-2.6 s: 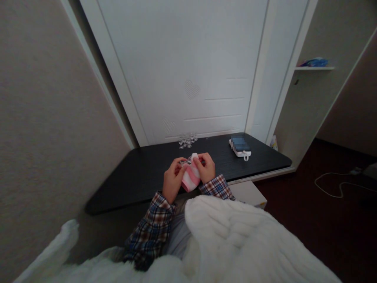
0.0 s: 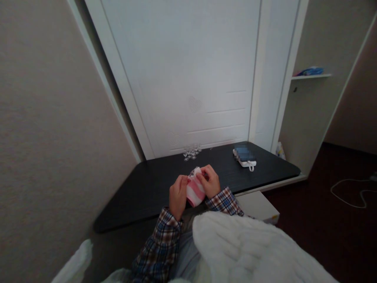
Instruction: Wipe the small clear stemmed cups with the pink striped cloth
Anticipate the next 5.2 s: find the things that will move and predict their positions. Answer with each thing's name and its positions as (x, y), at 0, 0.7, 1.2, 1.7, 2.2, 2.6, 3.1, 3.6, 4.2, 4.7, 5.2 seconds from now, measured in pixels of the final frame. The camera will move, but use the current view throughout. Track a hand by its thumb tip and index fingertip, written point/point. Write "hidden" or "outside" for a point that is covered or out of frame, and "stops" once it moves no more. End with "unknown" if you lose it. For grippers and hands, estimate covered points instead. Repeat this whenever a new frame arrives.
small clear stemmed cup: (191, 175) (192, 175) (192, 175) (193, 171) (194, 174) (191, 178) (191, 172) (184, 171) (187, 170) (188, 174) (187, 171)
left hand: (186, 179)/(190, 182) (190, 179)/(192, 182) (193, 181)/(192, 177) (190, 180)/(188, 176) (192, 182)/(192, 177) (194, 182)/(191, 176) (194, 182)/(193, 179) (190, 182)/(189, 177) (192, 182)/(195, 174) (191, 182)/(193, 177) (194, 182)/(193, 172)
right hand: (198, 174)/(197, 175) (199, 174)/(198, 173) (200, 172)/(200, 173) (204, 171)/(202, 169) (203, 171)/(202, 170) (197, 176)/(196, 174) stops

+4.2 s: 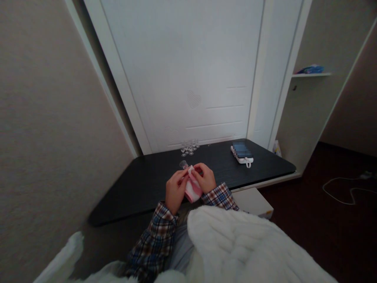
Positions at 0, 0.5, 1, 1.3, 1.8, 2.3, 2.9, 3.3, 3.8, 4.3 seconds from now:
small clear stemmed cup: (184, 165) (184, 170) (184, 166) (186, 165) (185, 166) (186, 175) (186, 174) (186, 175) (187, 175) (188, 172)
left hand: (189, 178)/(191, 169) (187, 177)/(190, 172) (190, 178)/(190, 168) (186, 175)/(189, 169) (185, 175)/(182, 171) (188, 177)/(188, 173) (188, 177)/(188, 174) (188, 177)/(188, 173) (190, 177)/(188, 172) (188, 176)/(189, 176)

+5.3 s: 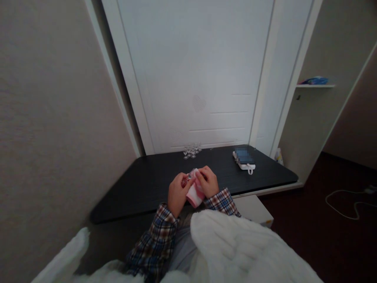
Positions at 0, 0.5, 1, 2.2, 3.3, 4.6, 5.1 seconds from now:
left hand: (192, 179)/(191, 182) (191, 178)/(190, 181) (190, 177)/(192, 181) (191, 178)/(191, 175) (188, 176)/(192, 180) (191, 177)/(190, 173) (191, 178)/(192, 178)

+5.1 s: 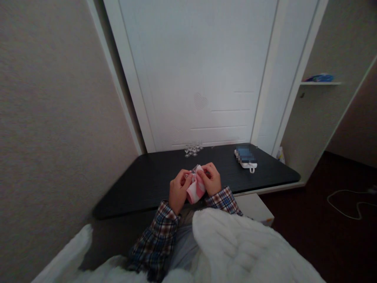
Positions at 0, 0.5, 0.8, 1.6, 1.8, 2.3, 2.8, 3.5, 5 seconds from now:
pink and white striped cloth: (196, 187) (197, 188) (196, 190) (193, 188) (191, 188) (196, 182) (194, 186) (196, 184) (197, 175)
small clear stemmed cup: (193, 171) (192, 169) (194, 168) (188, 175) (186, 175) (191, 170) stops
right hand: (199, 171)/(198, 172) (204, 168)/(204, 167) (197, 173)/(198, 172) (195, 178)/(192, 173) (194, 179)/(190, 174) (206, 168)/(206, 164) (195, 177)/(193, 174) (199, 173)/(198, 171) (205, 170)/(203, 164)

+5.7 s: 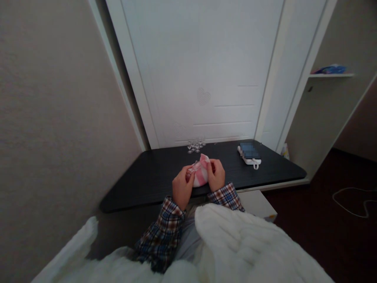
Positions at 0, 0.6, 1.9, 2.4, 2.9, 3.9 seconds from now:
right hand: (210, 164)/(206, 164) (207, 166)/(201, 164) (201, 168)/(200, 167) stops

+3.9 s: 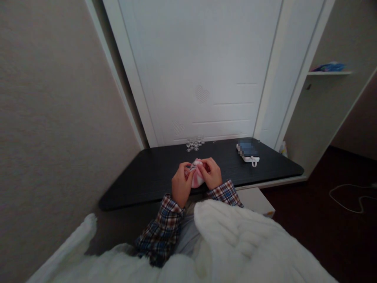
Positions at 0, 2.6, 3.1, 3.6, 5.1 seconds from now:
small clear stemmed cup: (191, 167) (190, 169) (190, 169) hidden (183, 163)

